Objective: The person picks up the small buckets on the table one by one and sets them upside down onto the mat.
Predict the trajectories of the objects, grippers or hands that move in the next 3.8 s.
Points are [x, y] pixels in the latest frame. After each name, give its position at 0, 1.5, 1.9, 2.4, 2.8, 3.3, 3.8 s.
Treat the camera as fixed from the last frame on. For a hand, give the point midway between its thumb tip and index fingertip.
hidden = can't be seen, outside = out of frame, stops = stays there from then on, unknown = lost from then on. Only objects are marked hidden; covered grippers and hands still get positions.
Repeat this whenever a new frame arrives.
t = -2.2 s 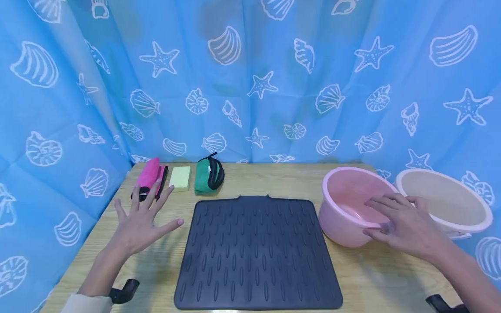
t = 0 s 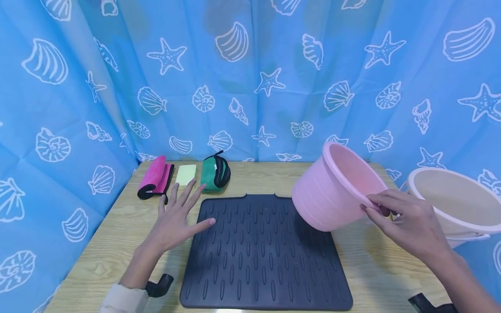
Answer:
small pink bucket: [338, 188] [297, 185] [287, 185] [274, 186] [268, 186] [259, 182] [253, 184]
right hand: [365, 205] [331, 199] [322, 199] [310, 199] [304, 199] [295, 199] [287, 204]

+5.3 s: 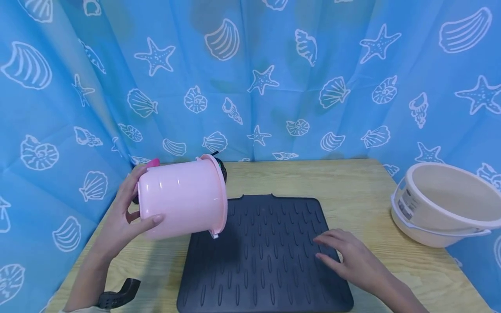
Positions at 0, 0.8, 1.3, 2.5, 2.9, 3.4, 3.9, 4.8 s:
small pink bucket: [184, 197] [161, 205] [169, 203] [201, 203] [209, 205] [215, 207] [219, 207] [223, 207]
left hand: [163, 190] [143, 196] [157, 191] [198, 182] [210, 181] [223, 180] [233, 180] [243, 183]
right hand: [315, 245] [317, 261] stops

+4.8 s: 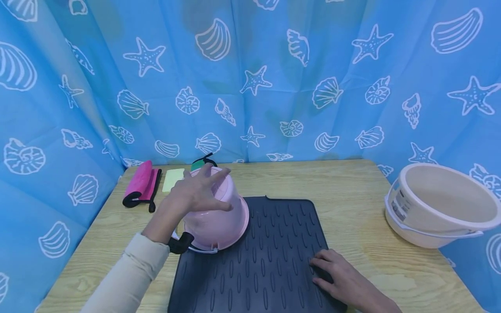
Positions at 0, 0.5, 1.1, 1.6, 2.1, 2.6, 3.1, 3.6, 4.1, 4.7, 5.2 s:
left hand: [235, 186] [238, 186] [241, 186] [246, 188] [262, 232] [266, 261] [265, 269] [263, 276] stops

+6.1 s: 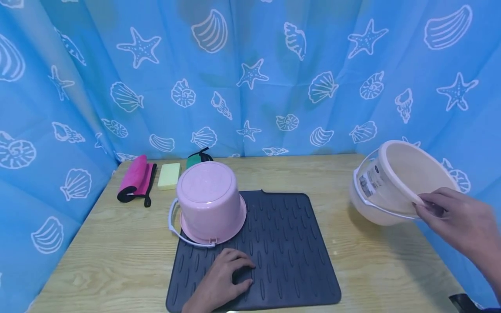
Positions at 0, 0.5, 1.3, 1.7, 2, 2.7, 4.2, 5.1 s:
small beige bucket with label: [400, 184] [372, 185] [348, 186] [335, 186] [327, 185] [316, 182] [307, 182] [301, 184]
left hand: [258, 270] [259, 270] [258, 269] [258, 269] [258, 269] [258, 269] [253, 256] [283, 170]
right hand: [415, 202] [392, 200] [376, 199] [365, 199] [358, 198] [349, 192] [341, 189] [335, 190]

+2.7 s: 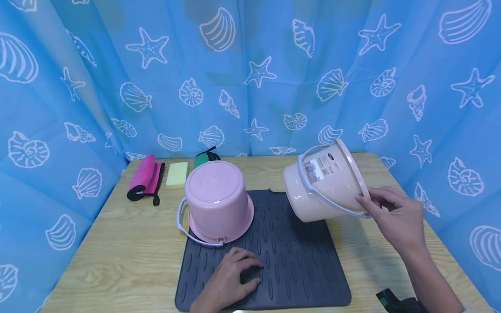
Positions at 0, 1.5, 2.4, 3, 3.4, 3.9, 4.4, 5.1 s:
small beige bucket with label: [326, 183] [316, 183] [310, 184] [308, 185] [301, 181] [297, 182] [297, 188] [294, 193]
left hand: [266, 270] [261, 257] [292, 170] [296, 169] [293, 162] [293, 162] [297, 168] [299, 175]
right hand: [359, 193] [351, 189] [345, 191] [341, 193] [334, 196] [339, 214] [329, 236] [316, 265]

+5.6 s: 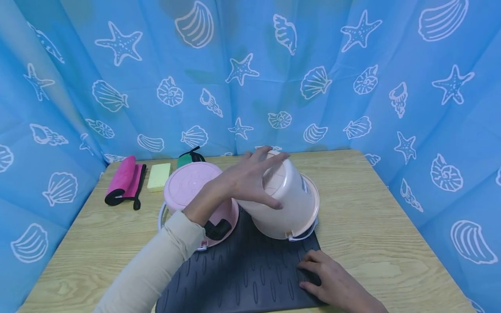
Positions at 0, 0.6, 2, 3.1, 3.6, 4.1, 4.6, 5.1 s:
left hand: [288, 177] [287, 181] [294, 183] [301, 184] [303, 185] [304, 186] stops

